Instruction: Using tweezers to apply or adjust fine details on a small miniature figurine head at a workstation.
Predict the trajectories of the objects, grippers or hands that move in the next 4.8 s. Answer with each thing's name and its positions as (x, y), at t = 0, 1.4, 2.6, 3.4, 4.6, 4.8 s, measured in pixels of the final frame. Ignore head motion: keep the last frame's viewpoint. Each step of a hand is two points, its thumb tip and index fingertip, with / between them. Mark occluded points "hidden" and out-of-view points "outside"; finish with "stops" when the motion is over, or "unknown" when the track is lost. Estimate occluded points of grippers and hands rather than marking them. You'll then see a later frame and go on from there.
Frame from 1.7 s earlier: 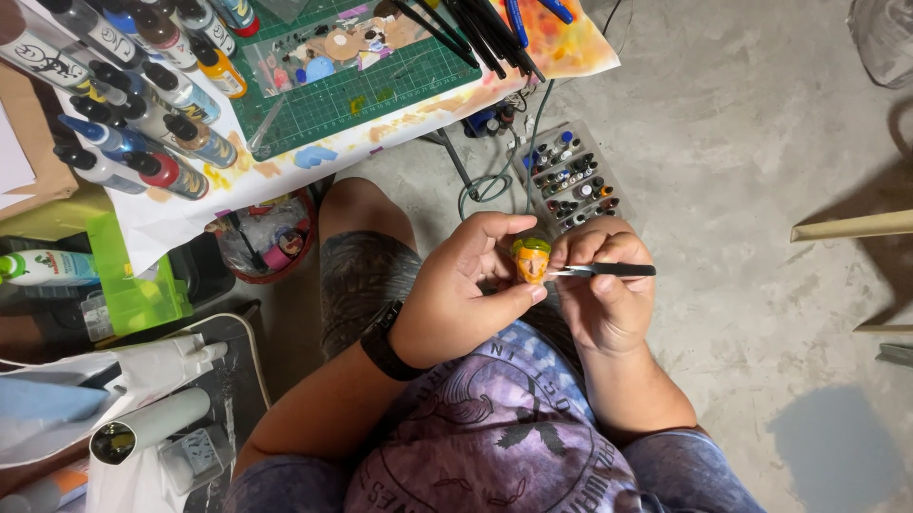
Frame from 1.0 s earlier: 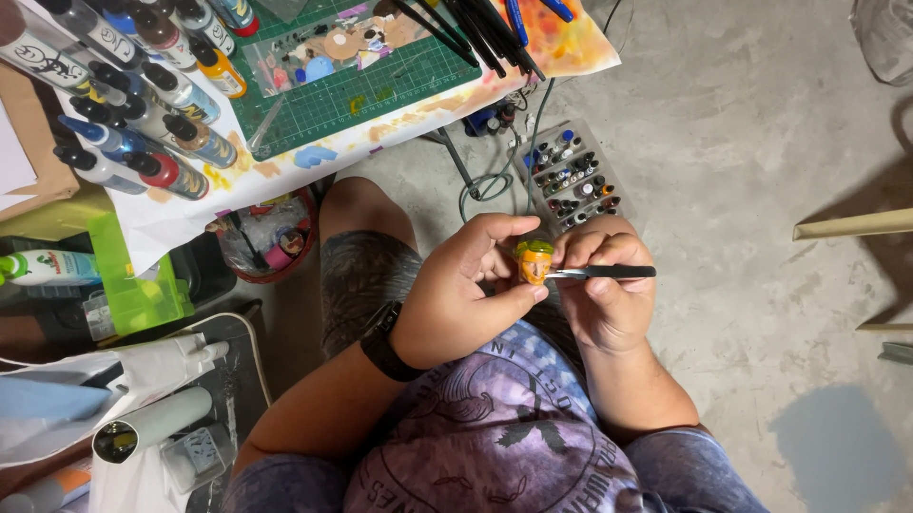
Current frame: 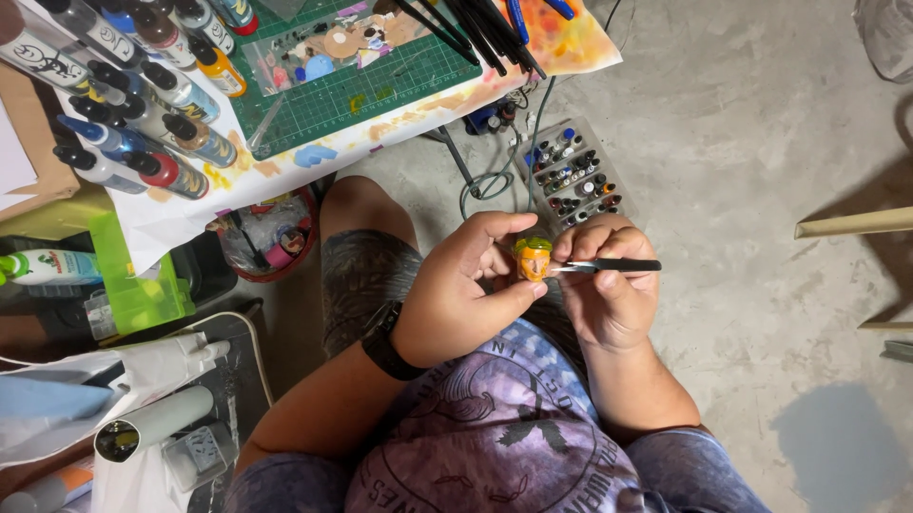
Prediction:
miniature figurine head: (532, 258) (535, 260) (522, 236) stops
black tweezers with silver tips: (608, 265) (605, 273) (579, 271) (564, 273) (589, 284) (580, 288)
left hand: (532, 284)/(529, 216) (531, 283)/(533, 218) (515, 256)/(510, 201) (523, 248)/(526, 205) (527, 258)/(520, 200) (522, 255)/(517, 202)
right hand: (602, 275)/(606, 257) (592, 285)/(600, 266) (535, 251)/(544, 240) (537, 248)/(541, 258) (549, 251)/(553, 246) (543, 253)/(546, 248)

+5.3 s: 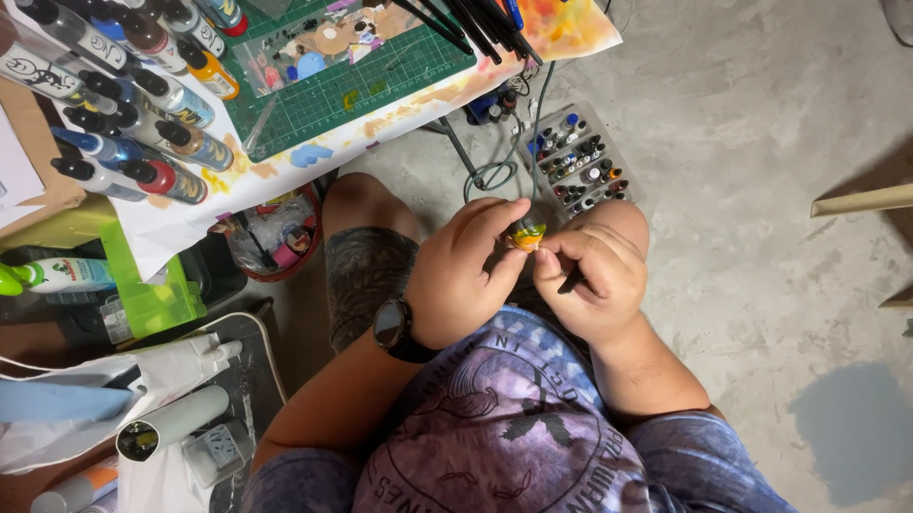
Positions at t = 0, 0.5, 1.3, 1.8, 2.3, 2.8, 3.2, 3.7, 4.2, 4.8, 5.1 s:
black tweezers with silver tips: (571, 279) (570, 281) (614, 255) (648, 246) (596, 292) (590, 287) (594, 288) stops
left hand: (523, 241)/(523, 199) (527, 248)/(536, 208) (527, 261)/(524, 196) (530, 271)/(525, 195) (533, 277)/(522, 198) stops
right hand: (539, 244)/(543, 244) (548, 247)/(549, 254) (588, 229)/(577, 229) (701, 253)/(638, 234) (575, 299)/(584, 289) (574, 292)/(581, 283) (579, 296)/(587, 284) (575, 294)/(581, 285) (576, 300)/(583, 287) stops

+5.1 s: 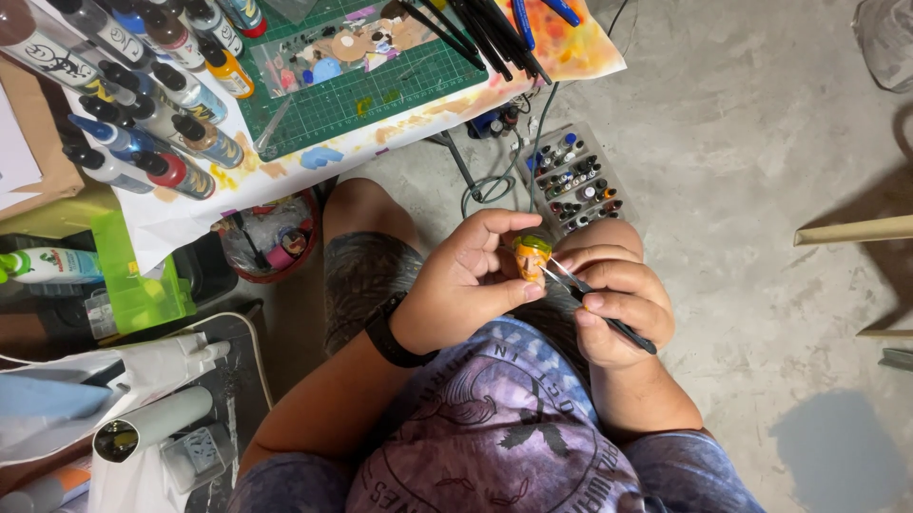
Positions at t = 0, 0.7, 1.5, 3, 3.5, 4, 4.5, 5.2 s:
right hand: (579, 312)/(587, 304) (573, 311)/(583, 304) (575, 315)/(586, 306) (603, 315)/(614, 288) (577, 309)/(590, 292) (575, 306)/(584, 292) (576, 314)/(589, 294) (569, 309)/(580, 298)

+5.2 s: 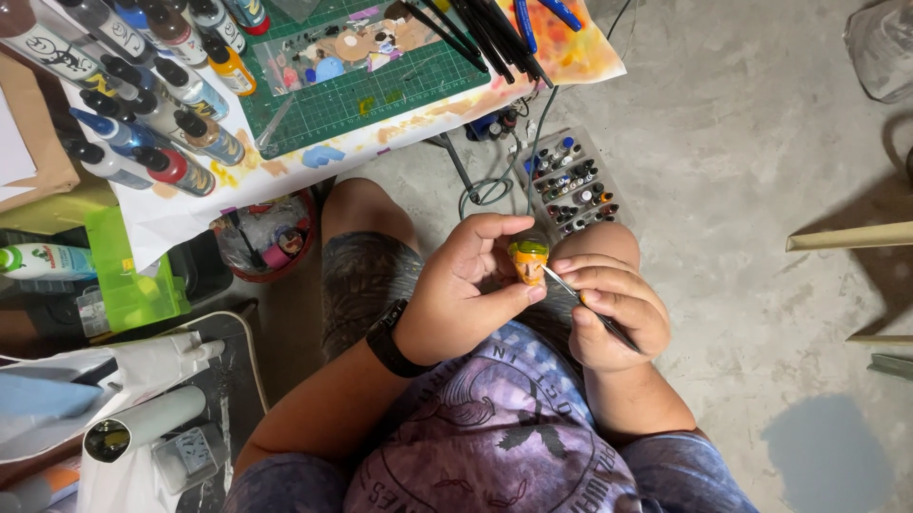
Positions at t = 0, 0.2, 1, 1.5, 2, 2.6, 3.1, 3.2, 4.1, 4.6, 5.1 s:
black tweezers with silver tips: (592, 308) (591, 308) (589, 310) (654, 311) (583, 319) (590, 300) (566, 306) (566, 306) (563, 306) (578, 308) (571, 307)
left hand: (538, 288)/(528, 215) (540, 288)/(531, 217) (541, 290)/(532, 218) (531, 275)/(528, 219) (527, 279)/(531, 232) (518, 275)/(520, 224) (518, 271)/(523, 224) (517, 269)/(523, 225) (520, 276)/(530, 228) stops
right hand: (570, 310)/(581, 300) (571, 311)/(584, 299) (569, 314)/(582, 304) (626, 291)/(607, 270) (550, 276)/(552, 264) (545, 261)/(540, 258) (538, 263)/(540, 254) (537, 262)/(539, 255) (541, 268)/(549, 271) (550, 276)/(553, 276) (546, 271)/(547, 267)

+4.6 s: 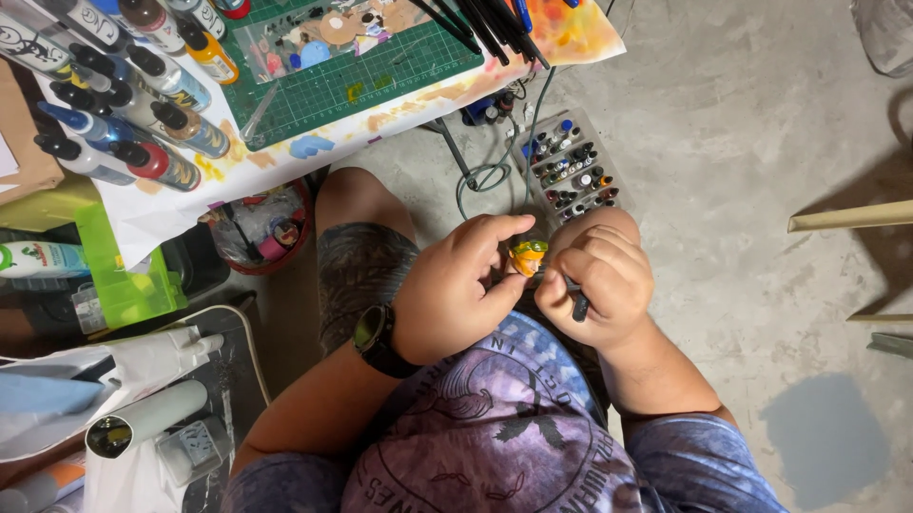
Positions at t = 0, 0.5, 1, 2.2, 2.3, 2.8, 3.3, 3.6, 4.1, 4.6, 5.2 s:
black tweezers with silver tips: (578, 301) (570, 300) (553, 295) (568, 299) (568, 299) (556, 298) (566, 296) (566, 295) (555, 300) (568, 297) (581, 291)

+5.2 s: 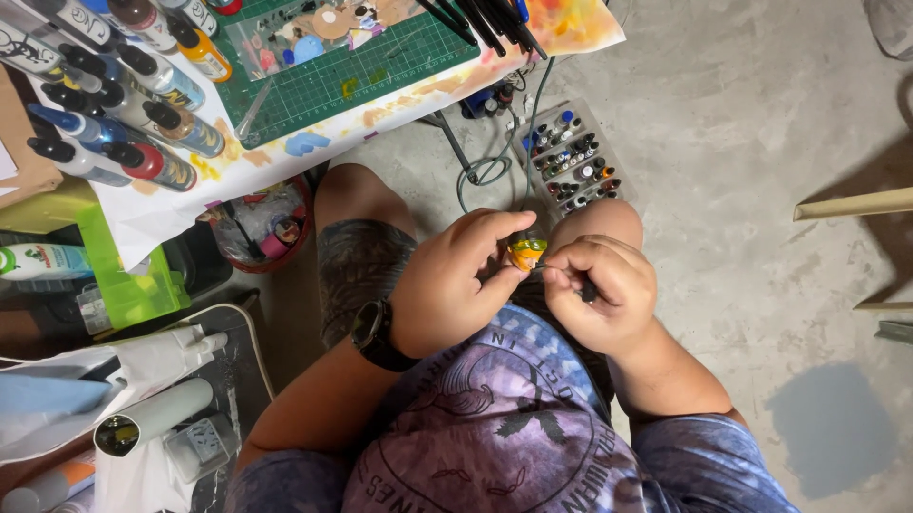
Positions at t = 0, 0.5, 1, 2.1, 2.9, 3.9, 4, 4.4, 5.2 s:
miniature figurine head: (525, 252) (494, 231) (457, 175) (448, 160) (544, 207) stops
black tweezers with silver tips: (582, 285) (592, 265) (589, 219) (606, 200) (632, 274) (611, 265) stops
left hand: (518, 266)/(528, 213) (502, 261)/(496, 191) (469, 205)/(459, 150) (468, 197)/(438, 120) (556, 251)/(541, 155) (560, 249)/(544, 161) stops
right hand: (546, 261)/(550, 267) (542, 248)/(554, 259) (552, 207)/(556, 202) (632, 169)/(586, 172) (619, 282)/(626, 261) (593, 267)/(600, 247) stops

